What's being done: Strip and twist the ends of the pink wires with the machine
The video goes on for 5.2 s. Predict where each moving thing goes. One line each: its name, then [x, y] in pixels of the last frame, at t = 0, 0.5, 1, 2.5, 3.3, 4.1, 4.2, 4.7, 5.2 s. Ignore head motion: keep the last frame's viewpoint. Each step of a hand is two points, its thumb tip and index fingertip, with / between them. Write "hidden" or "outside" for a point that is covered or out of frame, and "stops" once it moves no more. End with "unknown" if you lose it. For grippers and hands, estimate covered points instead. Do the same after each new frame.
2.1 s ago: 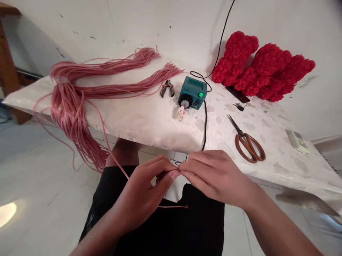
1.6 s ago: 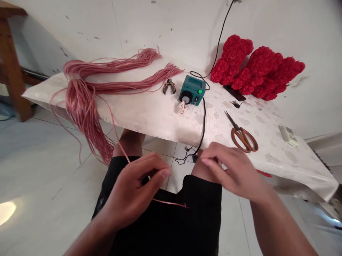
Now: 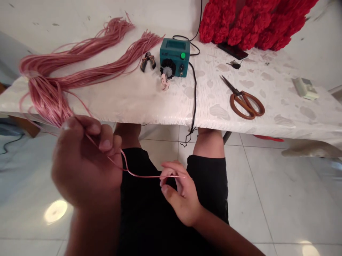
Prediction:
single pink wire: [128, 171] [123, 163] [121, 147] [123, 164] [108, 175] [111, 157] [111, 152] [103, 125] [113, 117]
left hand: [82, 123]/[92, 128] [179, 148]/[184, 151] [177, 160]/[179, 157] [174, 183]/[166, 195] [171, 214]/[163, 218] [162, 172]/[162, 185] [160, 160]/[158, 173] [142, 113]/[147, 118] [153, 103]/[158, 101]
right hand: [165, 188]/[161, 170] [165, 179]/[160, 196] [169, 171]/[168, 188] [174, 187]/[181, 197] [172, 204]/[175, 215] [169, 172]/[168, 176] [167, 160]/[166, 162] [168, 83]/[156, 79] [165, 82]/[154, 80]

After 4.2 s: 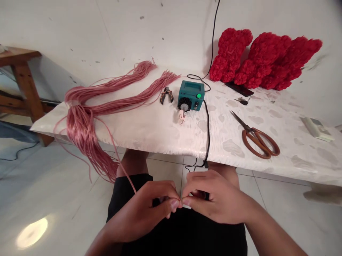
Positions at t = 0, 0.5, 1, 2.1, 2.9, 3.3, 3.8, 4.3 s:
single pink wire: [133, 186] [130, 157] [139, 149] [150, 148] [151, 147] [175, 155] [174, 155] [171, 157]
left hand: [180, 201]/[176, 217] [164, 145]/[168, 150] [173, 134]/[178, 133] [177, 131]/[181, 133] [176, 128]/[179, 131] [177, 127]/[178, 133] stops
right hand: [187, 202]/[186, 205] [187, 117]/[177, 113] [184, 115]/[175, 113] [184, 114]/[178, 114] [184, 114]/[178, 115] [185, 114]/[178, 113] stops

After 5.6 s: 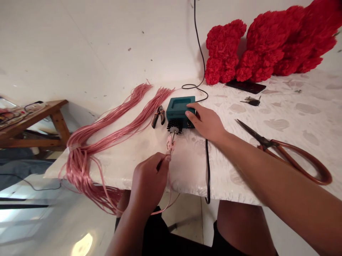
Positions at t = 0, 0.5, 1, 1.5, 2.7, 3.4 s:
single pink wire: [158, 212] [164, 219] [94, 245] outside outside outside
left hand: [167, 159]/[169, 166] [166, 168]/[168, 176] [155, 220]/[163, 227] outside outside outside
right hand: [188, 112]/[187, 107] [188, 113]/[187, 108] [189, 142]/[181, 134] outside outside outside

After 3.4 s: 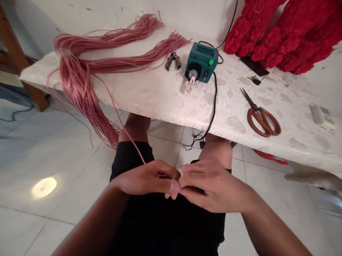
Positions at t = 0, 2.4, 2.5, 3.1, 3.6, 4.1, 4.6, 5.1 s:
single pink wire: [141, 157] [122, 151] [118, 151] [124, 152] [125, 155] [127, 158] stops
scissors with brown handles: [260, 114] [300, 118] [276, 141] [191, 182] [181, 201] [179, 203] stops
left hand: [180, 188]/[175, 200] [162, 156]/[163, 171] [157, 155]/[161, 170] [155, 167]/[161, 178] [158, 165]/[165, 171] [163, 171]/[165, 181] [166, 175]/[168, 185] [166, 174]/[168, 184]
right hand: [183, 188]/[181, 195] [285, 134]/[278, 126] [259, 157]/[255, 140] [182, 200]/[179, 195] [175, 228]/[165, 214] [169, 221]/[164, 210] [168, 218]/[166, 216] [167, 213]/[166, 211]

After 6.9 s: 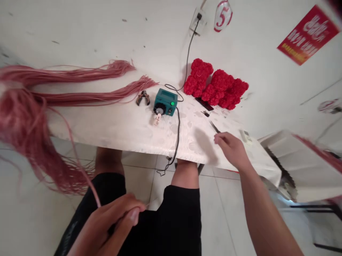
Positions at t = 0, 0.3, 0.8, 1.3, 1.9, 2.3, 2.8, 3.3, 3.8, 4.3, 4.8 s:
single pink wire: [92, 204] [92, 203] [104, 202] [118, 191] [119, 196] [117, 193] [116, 190] [129, 209] [105, 206] [17, 231] hidden
scissors with brown handles: [218, 132] [224, 141] stops
right hand: [217, 140]/[215, 141] [152, 215]/[146, 207] [154, 212]/[153, 215] [159, 212]/[160, 217] [163, 211]/[165, 214] [168, 201]/[169, 205] [167, 187]/[169, 192] [177, 177]/[177, 185] [174, 178]/[175, 185] [161, 189]/[167, 197] [139, 220]/[139, 224]

